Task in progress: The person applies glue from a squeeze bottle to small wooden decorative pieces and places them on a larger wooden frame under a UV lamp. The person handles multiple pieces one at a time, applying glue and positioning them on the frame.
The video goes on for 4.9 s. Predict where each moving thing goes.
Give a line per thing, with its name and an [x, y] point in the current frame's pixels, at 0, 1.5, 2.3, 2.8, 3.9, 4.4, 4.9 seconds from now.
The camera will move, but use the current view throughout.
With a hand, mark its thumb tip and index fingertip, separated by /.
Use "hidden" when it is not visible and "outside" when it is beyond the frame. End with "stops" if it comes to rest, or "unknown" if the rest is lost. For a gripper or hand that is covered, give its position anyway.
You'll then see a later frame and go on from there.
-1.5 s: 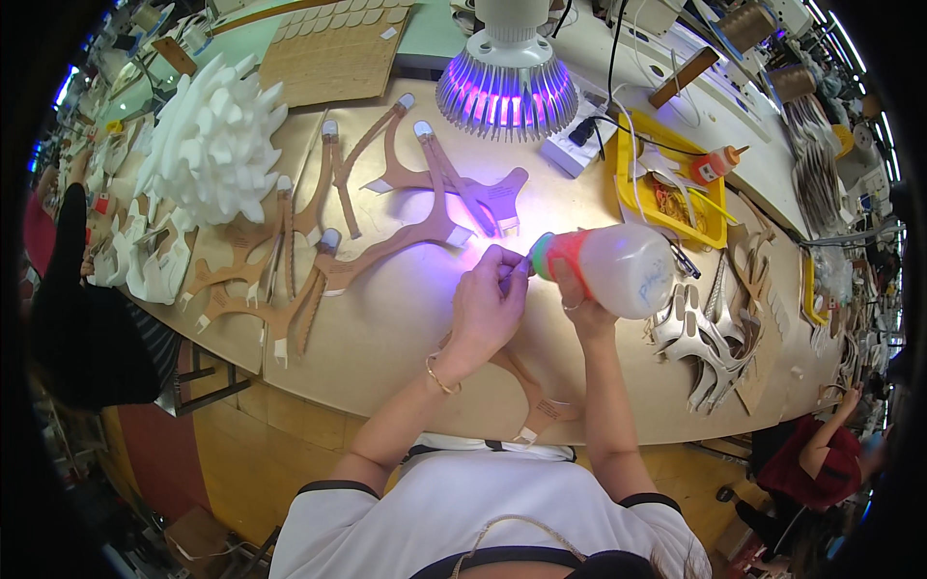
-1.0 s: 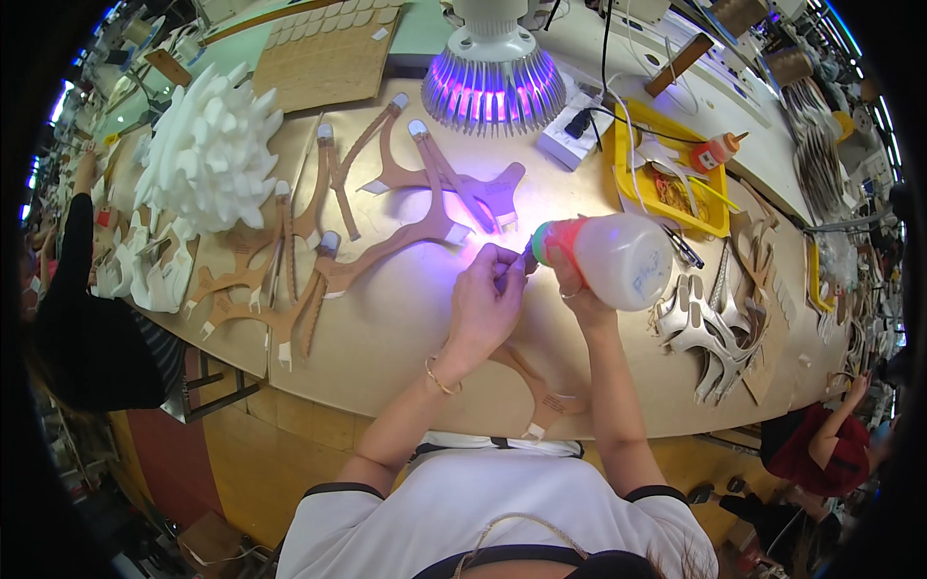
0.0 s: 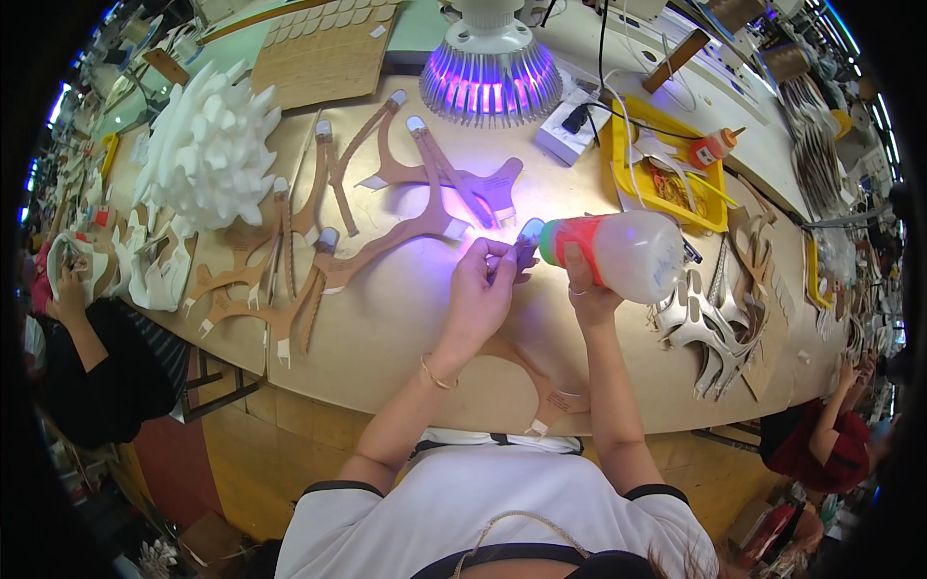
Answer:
glue squeeze bottle with green cap and red label: [611, 252] [610, 264] [621, 233] [620, 229] [640, 248] [654, 255] [672, 278]
tan branched sandal upper with braided straps: [501, 347] [503, 343] [505, 349] [511, 354] [513, 355] [498, 348] [443, 350]
left hand: [512, 250]/[515, 253] [509, 244]/[513, 247] [514, 254]/[516, 256] [523, 261]/[525, 262] [521, 259]/[525, 263] [504, 257]/[508, 259] [440, 294]/[433, 282]
right hand: [560, 244]/[580, 225] [558, 256]/[584, 230] [563, 229]/[576, 218] [567, 225]/[587, 211] [585, 237]/[609, 221] [628, 251]/[661, 235] [665, 271]/[669, 263]

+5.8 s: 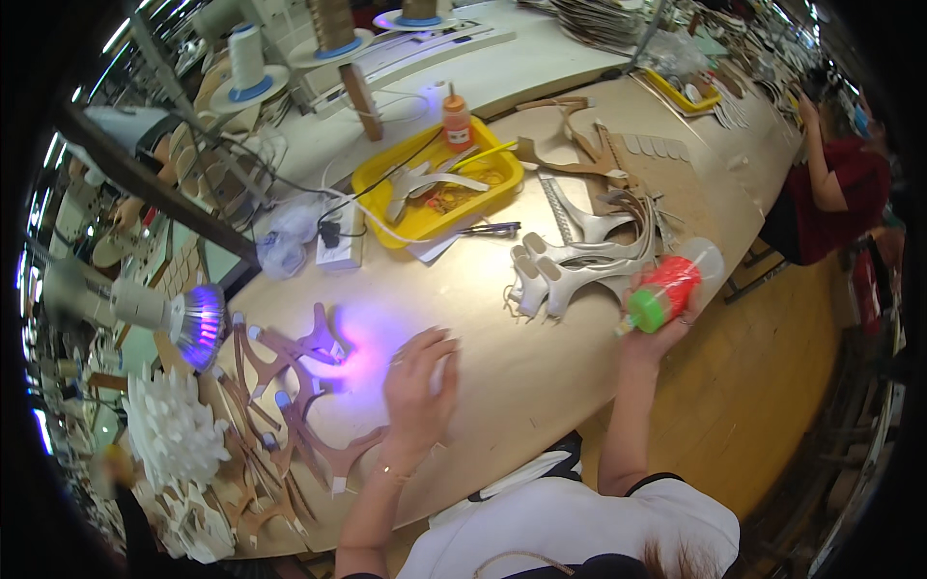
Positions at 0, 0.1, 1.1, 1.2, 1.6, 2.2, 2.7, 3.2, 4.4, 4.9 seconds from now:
glue squeeze bottle with green cap and red label: [675, 285] [702, 296] [700, 318] [655, 315] [462, 390] [428, 413] [357, 324] [355, 304] [351, 292] [358, 306]
tan branched sandal upper with braided straps: hidden hidden [537, 277] [488, 306] [448, 373] [334, 372] [361, 397] [356, 386] [379, 394] [387, 396]
left hand: [449, 358]/[449, 344] [499, 343]/[502, 328] [551, 319]/[533, 292] [523, 349]/[504, 328] [494, 404]/[476, 375] [293, 382]/[301, 356] [337, 364]/[325, 340] [348, 366]/[328, 356] [329, 350]/[338, 344] [336, 353]/[337, 350]
right hand: [698, 285]/[668, 260] [724, 298]/[694, 269] [725, 319]/[685, 277] [685, 321]/[632, 273] [469, 429]/[440, 360] [456, 458]/[426, 423] [359, 348]/[338, 319] [373, 287]/[327, 297] [333, 337]/[337, 257] [332, 351]/[323, 308]

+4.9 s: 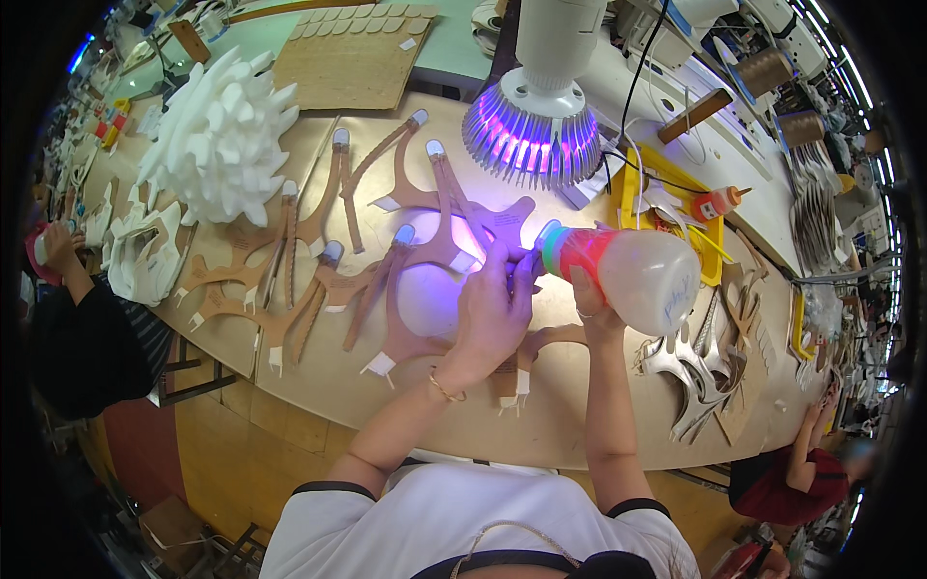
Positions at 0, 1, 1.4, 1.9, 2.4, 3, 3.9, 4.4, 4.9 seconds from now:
glue squeeze bottle with green cap and red label: [623, 271] [617, 265] [631, 240] [630, 244] [635, 262] [608, 282] [621, 279] [618, 286] [628, 275]
right hand: [548, 268]/[585, 232] [556, 250]/[580, 231] [574, 233]/[606, 215] [568, 237]/[601, 219] [578, 257]/[606, 234] [544, 280]/[602, 235] [559, 274]/[597, 241] [544, 279]/[604, 240] [571, 268]/[611, 239]

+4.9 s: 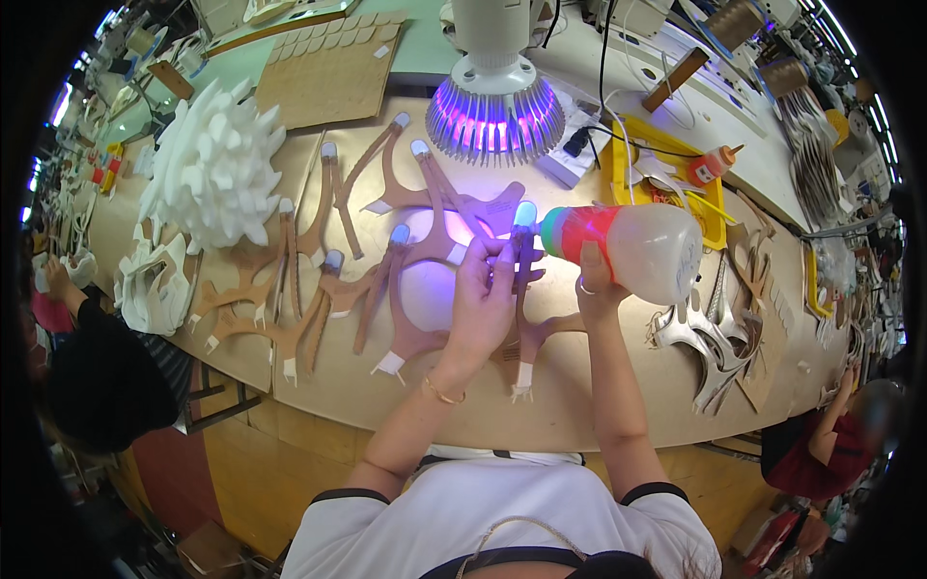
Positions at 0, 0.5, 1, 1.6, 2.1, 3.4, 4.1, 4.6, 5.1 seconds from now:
glue squeeze bottle with green cap and red label: [623, 246] [681, 285] [745, 477] [700, 517] [701, 500] [714, 497] [733, 494] [774, 440] [695, 283]
tan branched sandal upper with braided straps: [532, 331] [528, 339] [747, 365] [770, 378] [763, 341] stops
stack of white-lined sandal uppers: [702, 340] [702, 340] [702, 340] [702, 340] [702, 340] [717, 365] [686, 401] [697, 407] [699, 388]
left hand: [510, 247]/[520, 249] [526, 263]/[534, 263] [814, 356]/[805, 350] [824, 357]/[820, 359] [768, 329]/[772, 313] [678, 378]/[729, 337] [656, 414]/[703, 389] [633, 432]/[657, 400] [551, 436]/[561, 429]
right hand: [563, 246]/[602, 212] [642, 276]/[665, 264] [756, 486]/[757, 471] [711, 527]/[708, 519] [712, 508]/[707, 501] [726, 507]/[725, 493] [750, 488]/[749, 473] [784, 457]/[787, 417] [694, 313]/[720, 266]

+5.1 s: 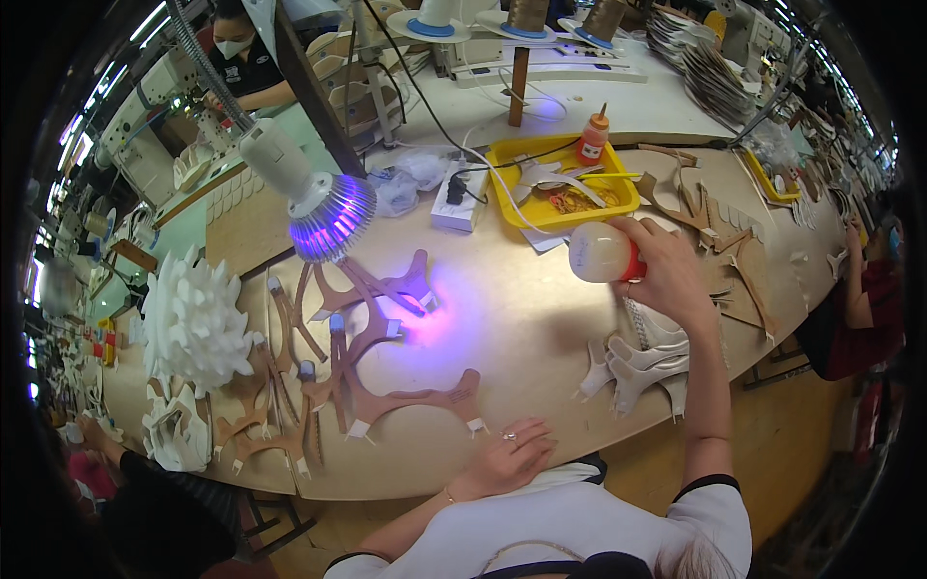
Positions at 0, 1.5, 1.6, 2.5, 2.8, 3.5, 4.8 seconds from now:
glue squeeze bottle with green cap and red label: [608, 253] [642, 221] stops
brown board with rows of pale patches: [246, 224] [240, 227] [243, 227] [284, 155] [307, 151] [317, 166] [309, 187]
left hand: [546, 451]/[549, 441] [488, 439]/[484, 432] [487, 442]/[482, 435] [491, 434]/[488, 426] [491, 432]/[487, 425] [492, 429]/[488, 424] [312, 394]/[296, 385]
right hand: [623, 280]/[621, 224] [309, 213]/[328, 216] [303, 215]/[324, 220] [387, 172]/[391, 159] [426, 187]/[427, 177] [434, 198]/[432, 196] [489, 409]/[476, 380]

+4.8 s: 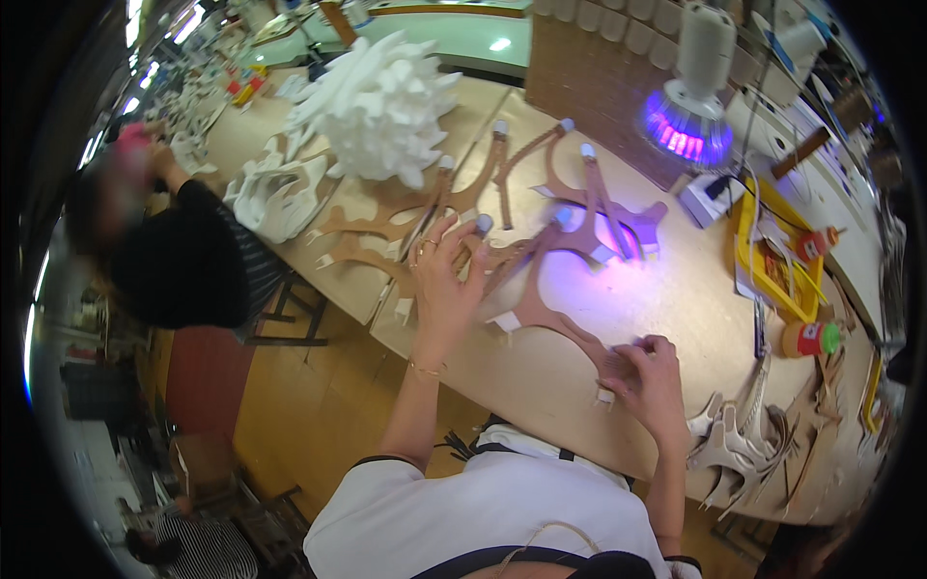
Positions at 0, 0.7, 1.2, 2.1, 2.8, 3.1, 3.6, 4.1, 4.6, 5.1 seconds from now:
tan branched sandal upper with braided straps: [394, 229] [382, 219] [402, 343] [566, 380] [601, 375] [612, 371] [612, 347] [612, 331] stops
small pale rounded patch: hidden hidden [715, 92] [702, 101] [740, 276] [739, 313] [685, 350] [696, 336] stops
left hand: [479, 250]/[467, 230] [408, 200]/[396, 194] [432, 328]/[427, 262] [614, 371]/[623, 358] [636, 344]/[645, 332] [654, 327]/[662, 325] [630, 329]/[653, 290] [648, 318]/[654, 294] [644, 308]/[646, 287] [645, 310]/[649, 290]
right hand: [611, 382]/[623, 350] [667, 383]/[686, 350] [722, 143]/[740, 130] [704, 112]/[711, 103] [741, 278]/[731, 262] [742, 319]/[734, 286] [694, 358]/[692, 348] [702, 333]/[696, 326] [703, 336]/[697, 333] [703, 338]/[697, 335]

